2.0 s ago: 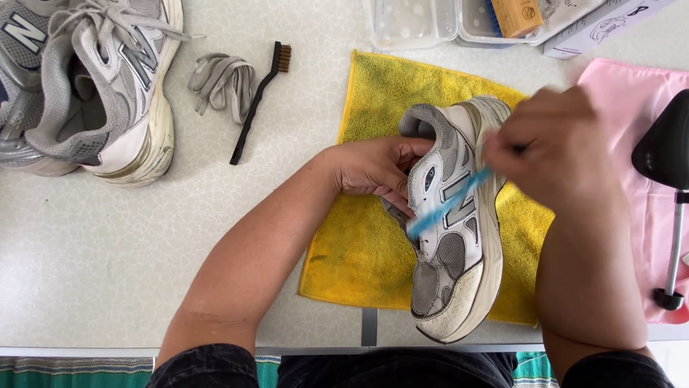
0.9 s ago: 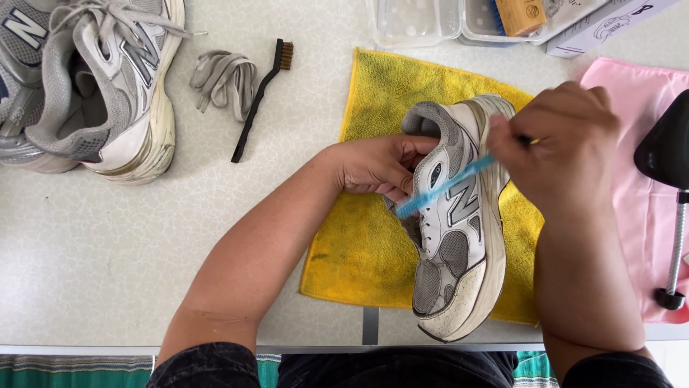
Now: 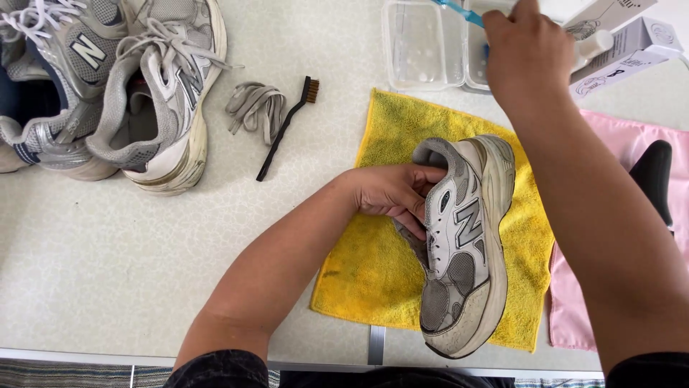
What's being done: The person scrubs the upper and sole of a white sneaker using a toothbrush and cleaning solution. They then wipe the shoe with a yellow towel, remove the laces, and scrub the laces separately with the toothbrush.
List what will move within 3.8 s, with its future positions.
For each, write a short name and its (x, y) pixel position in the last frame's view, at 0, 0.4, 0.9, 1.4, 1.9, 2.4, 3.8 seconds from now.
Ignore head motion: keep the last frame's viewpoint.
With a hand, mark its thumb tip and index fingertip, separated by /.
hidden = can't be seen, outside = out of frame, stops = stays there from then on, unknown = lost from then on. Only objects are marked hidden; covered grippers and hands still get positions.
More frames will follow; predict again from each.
blue toothbrush: (479, 19) (471, 51) (489, 54) (498, 62) (491, 197) (483, 195) (501, 182)
right hand: (515, 57)/(501, 38) (503, 72)/(490, 67) (543, 64)/(518, 55) (560, 76)/(524, 68) (503, 183)/(514, 172) (495, 182)/(503, 177) (510, 166)/(533, 162)

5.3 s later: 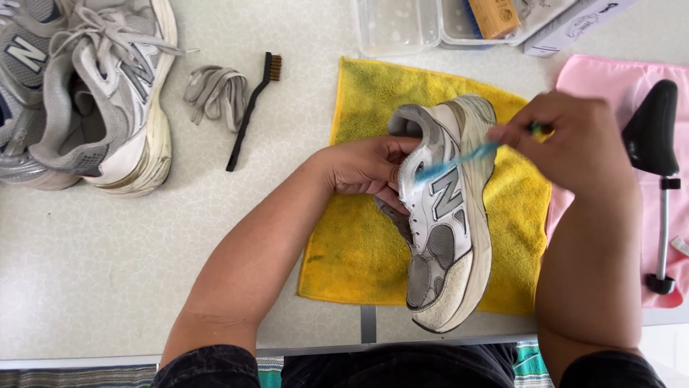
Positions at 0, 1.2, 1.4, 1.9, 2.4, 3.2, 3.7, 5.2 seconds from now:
blue toothbrush: (481, 151) (497, 127) (494, 139) (474, 165) (475, 180) (497, 203) (491, 215) (480, 163)
left hand: (412, 184)/(443, 161) (410, 165)/(433, 167) (411, 166)/(434, 166) (412, 159)/(432, 167) (409, 162)/(433, 162) (411, 162)/(433, 164) (410, 158)/(432, 160) (406, 197)/(439, 169)
right hand: (492, 135)/(502, 129) (516, 111)/(534, 117) (505, 124)/(524, 118) (487, 153)/(499, 147) (487, 167)/(506, 163) (514, 190)/(524, 182) (501, 202)/(528, 203) (487, 151)/(521, 143)

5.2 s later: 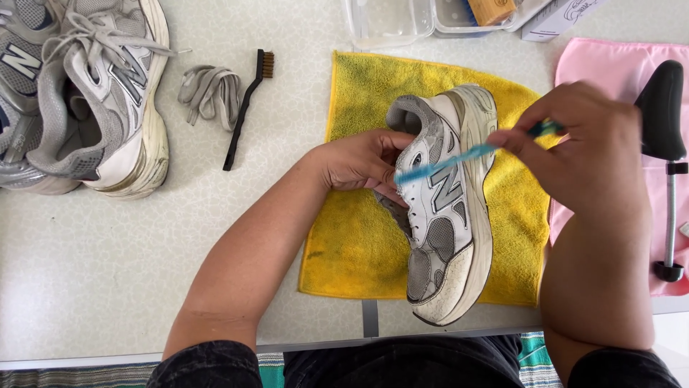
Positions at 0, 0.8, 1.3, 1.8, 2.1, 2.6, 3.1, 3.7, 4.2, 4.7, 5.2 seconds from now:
blue toothbrush: (477, 152) (483, 148) (479, 150) (479, 138) (477, 144) (497, 125) (483, 140) (512, 127) (532, 122) (471, 24) (413, 27)
left hand: (403, 190)/(436, 160) (396, 206)/(429, 174) (400, 188)/(435, 164) (403, 190)/(436, 162) (403, 191)/(432, 164) (403, 195)/(432, 170) (396, 194)/(424, 170) (392, 197)/(419, 172) (405, 197)/(432, 164) (401, 191)/(429, 157) (404, 187)/(436, 151)
right hand: (484, 139)/(518, 130) (496, 130)/(528, 125) (487, 132)/(519, 127) (490, 118)/(529, 113) (488, 123)/(520, 119) (512, 103)/(529, 104) (499, 120)/(516, 128) (534, 105)/(554, 119) (551, 108)/(571, 110) (507, 43)/(507, 24) (442, 18)/(441, 20)

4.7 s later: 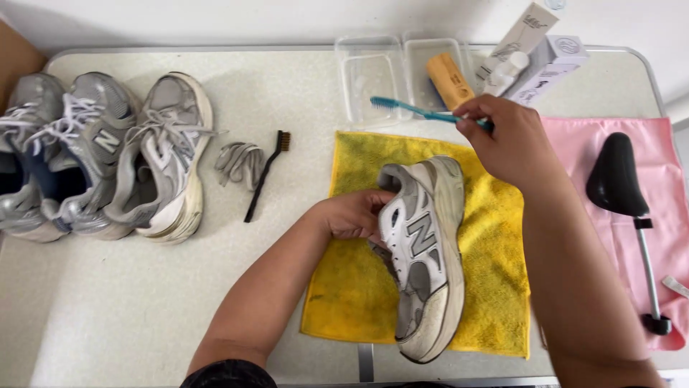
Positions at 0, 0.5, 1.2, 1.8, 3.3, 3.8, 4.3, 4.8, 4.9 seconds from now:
blue toothbrush: (434, 115) (395, 115) (452, 126) (457, 211) (453, 207) (468, 213) (467, 218) (473, 174) (477, 169)
right hand: (461, 128)/(460, 115) (415, 109)/(415, 111) (477, 127)/(479, 124) (467, 211)/(475, 200) (462, 208)/(483, 203) (476, 212)/(496, 210) (478, 221)/(492, 208) (487, 180)/(495, 179) (491, 176)/(493, 174)

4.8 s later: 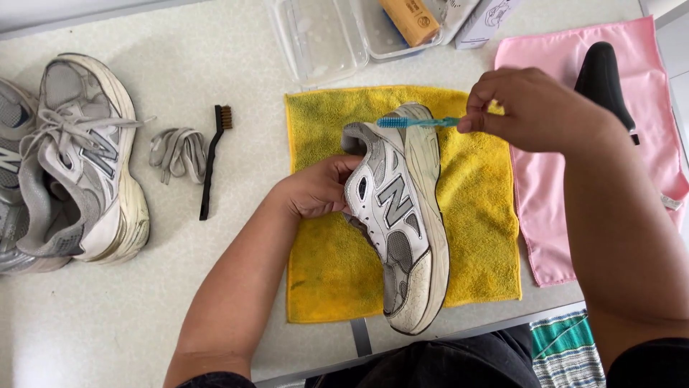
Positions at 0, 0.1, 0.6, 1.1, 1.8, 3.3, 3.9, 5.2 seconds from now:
blue toothbrush: (445, 122) (448, 115) (456, 155) (450, 136) (474, 151) (445, 219) (480, 190) (324, 21)
white and grey sneaker without laces: (397, 212) (397, 213) (398, 212) (399, 213) (411, 219) (388, 238) stops
left hand: (363, 213)/(387, 178) (363, 214)/(386, 179) (363, 214)/(387, 178) (339, 177)/(385, 162) (363, 204)/(386, 199) (363, 181)/(384, 200) (361, 182)/(380, 204) (367, 181)/(387, 197)
right hand: (461, 126)/(470, 123) (465, 121)/(467, 118) (463, 145)/(464, 141) (461, 122)/(461, 116) (484, 140)/(486, 133) (459, 208)/(463, 213) (496, 177)/(502, 174) (355, 22)/(341, 13)

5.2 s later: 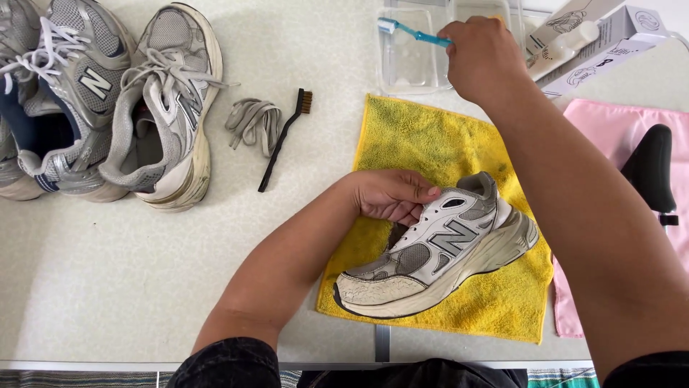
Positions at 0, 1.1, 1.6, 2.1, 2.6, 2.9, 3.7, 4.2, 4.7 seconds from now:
blue toothbrush: (426, 38) (452, 40) (470, 70) (496, 89) (498, 258) (507, 258) (529, 242) (534, 228) (516, 229)
left hand: (437, 193)/(448, 213) (436, 194)/(450, 211) (438, 192)/(451, 210) (436, 191)/(451, 209) (435, 192)/(448, 211) (437, 191)/(449, 213) (437, 193)/(446, 216) (435, 193)/(443, 218) (418, 219)/(439, 219)
right hand: (457, 46)/(442, 35) (482, 72)/(471, 62) (522, 90)/(500, 74) (540, 103)/(518, 84) (537, 255)/(535, 252) (533, 254)/(550, 249) (557, 237)/(575, 239) (560, 224)/(578, 232) (539, 221)/(563, 225)

